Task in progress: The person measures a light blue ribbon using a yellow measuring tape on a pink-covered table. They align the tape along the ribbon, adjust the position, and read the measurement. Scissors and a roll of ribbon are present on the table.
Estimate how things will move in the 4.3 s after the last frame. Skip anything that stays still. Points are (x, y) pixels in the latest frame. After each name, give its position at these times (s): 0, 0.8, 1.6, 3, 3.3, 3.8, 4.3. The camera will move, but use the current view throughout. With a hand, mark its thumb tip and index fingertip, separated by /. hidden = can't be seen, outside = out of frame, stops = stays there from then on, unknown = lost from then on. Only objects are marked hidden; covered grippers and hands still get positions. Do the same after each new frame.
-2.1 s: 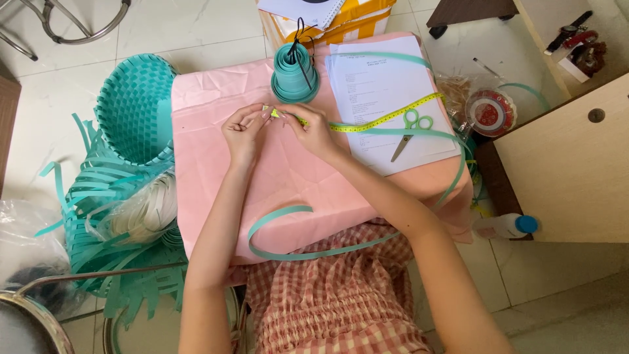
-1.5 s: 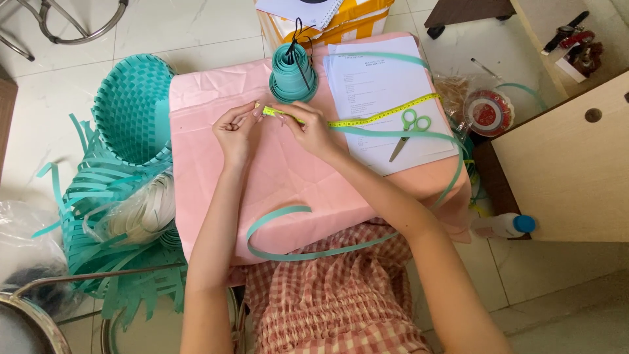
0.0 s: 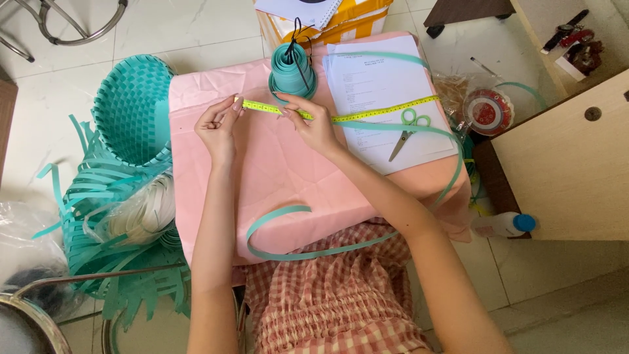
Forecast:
light blue ribbon strip: (383, 127) (377, 121) (372, 117) stops
left hand: (239, 102)/(232, 96) (270, 116)/(271, 108) (249, 113)/(250, 119) (244, 112)/(244, 116) (241, 111)/(245, 110) (274, 124)/(274, 130) (258, 119)/(258, 127)
right hand: (284, 110)/(277, 95) (280, 119)/(271, 96) (284, 114)/(278, 113) (291, 117)/(289, 115) (289, 122)/(288, 122) (282, 126)/(282, 127) (287, 119)/(282, 119)

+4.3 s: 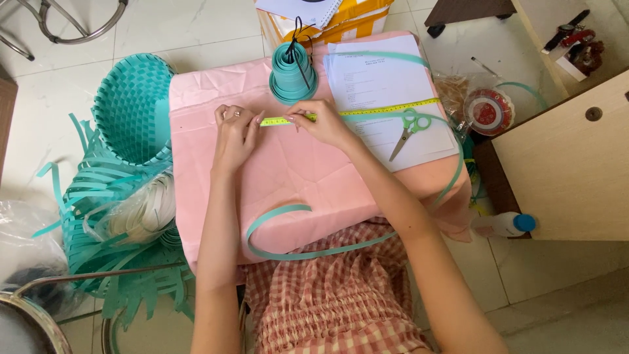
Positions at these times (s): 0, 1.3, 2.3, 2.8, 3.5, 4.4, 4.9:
yellow measuring tape: (344, 114) (293, 116) (350, 119) (291, 122) (291, 122) (291, 123) (343, 117)
left hand: (259, 118)/(259, 126) (248, 114)/(248, 126) (277, 126)/(274, 134) (264, 121)/(261, 130) (260, 121)/(257, 135) (254, 118)/(255, 128) (278, 132)/(275, 135)
right hand: (288, 118)/(284, 118) (296, 112)/(294, 113) (293, 129)/(290, 128) (299, 123)/(293, 120) (302, 120)/(298, 118) (302, 119)/(298, 123) (290, 130)/(288, 132)

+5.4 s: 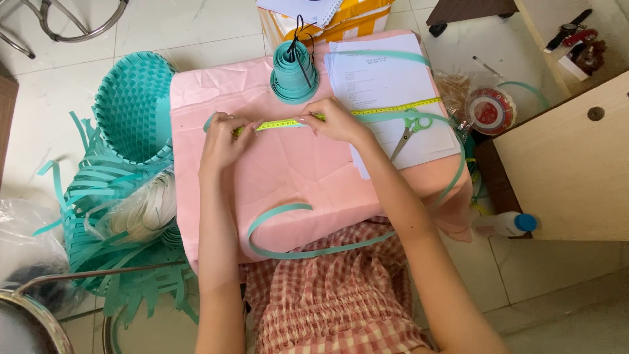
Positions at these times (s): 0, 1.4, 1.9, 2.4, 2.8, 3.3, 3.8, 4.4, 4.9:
yellow measuring tape: (290, 123) (290, 126) (290, 126) (290, 127) (290, 127) (290, 127) (286, 129) (310, 123) (310, 123)
left hand: (258, 126)/(254, 131) (258, 131)/(258, 133) (257, 131)/(258, 134) (258, 131)/(258, 134) (258, 132)/(259, 135) (258, 131)/(258, 133) (255, 128)/(255, 125) (292, 124)/(292, 110) (286, 128)/(288, 127)

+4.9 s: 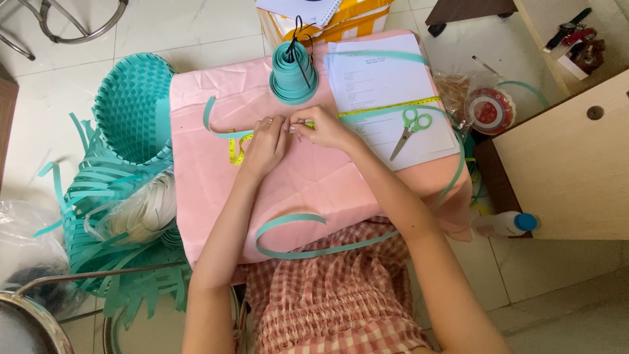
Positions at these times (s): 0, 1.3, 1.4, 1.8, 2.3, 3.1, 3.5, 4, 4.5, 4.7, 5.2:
yellow measuring tape: (309, 123) (291, 119) (291, 119) (291, 119) (291, 119) (309, 124) (289, 128) (288, 125) (291, 120) stops
left hand: (285, 128)/(287, 127) (257, 119)/(258, 128) (257, 120)/(258, 128) (257, 120)/(258, 128) (258, 120)/(259, 128) (285, 127)/(282, 126) (282, 128)/(283, 128) (272, 124)/(270, 129) (261, 121)/(260, 128) stops
right hand: (293, 128)/(288, 130) (305, 116)/(300, 114) (305, 115)/(300, 114) (305, 112)/(300, 115) (304, 112)/(301, 116) (295, 126)/(292, 131) (293, 126)/(290, 130) (296, 121)/(296, 127) (306, 113)/(306, 118) stops

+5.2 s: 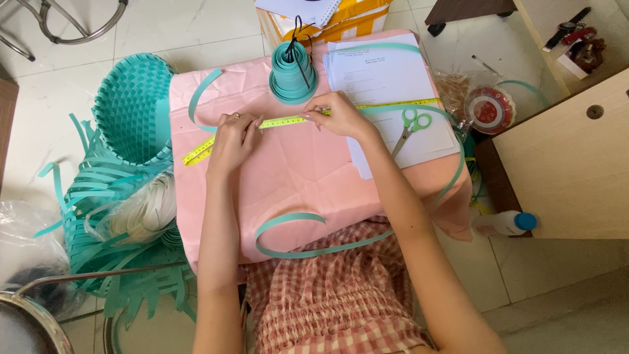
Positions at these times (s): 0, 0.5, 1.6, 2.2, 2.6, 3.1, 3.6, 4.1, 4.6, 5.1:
left hand: (260, 122)/(258, 129) (259, 122)/(259, 128) (273, 124)/(274, 125) (264, 124)/(264, 131) stops
right hand: (306, 116)/(302, 116) (306, 115)/(302, 117) (294, 123)/(296, 128) (302, 119)/(303, 125) (305, 120)/(304, 121) stops

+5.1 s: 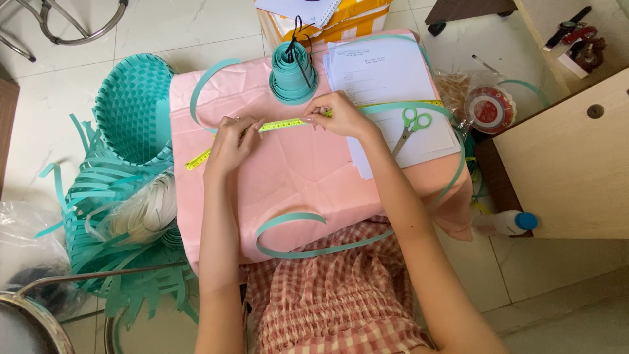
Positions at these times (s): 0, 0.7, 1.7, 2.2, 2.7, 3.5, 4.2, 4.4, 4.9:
left hand: (260, 124)/(263, 129) (283, 129)/(284, 128) (260, 122)/(260, 127) (259, 122)/(261, 128) (255, 123)/(259, 125) (264, 124)/(264, 129) (258, 122)/(259, 129) stops
right hand: (307, 117)/(303, 117) (296, 127)/(293, 128) (307, 120)/(304, 121) (307, 118)/(304, 120) (304, 117)/(302, 121) (306, 117)/(304, 113) stops

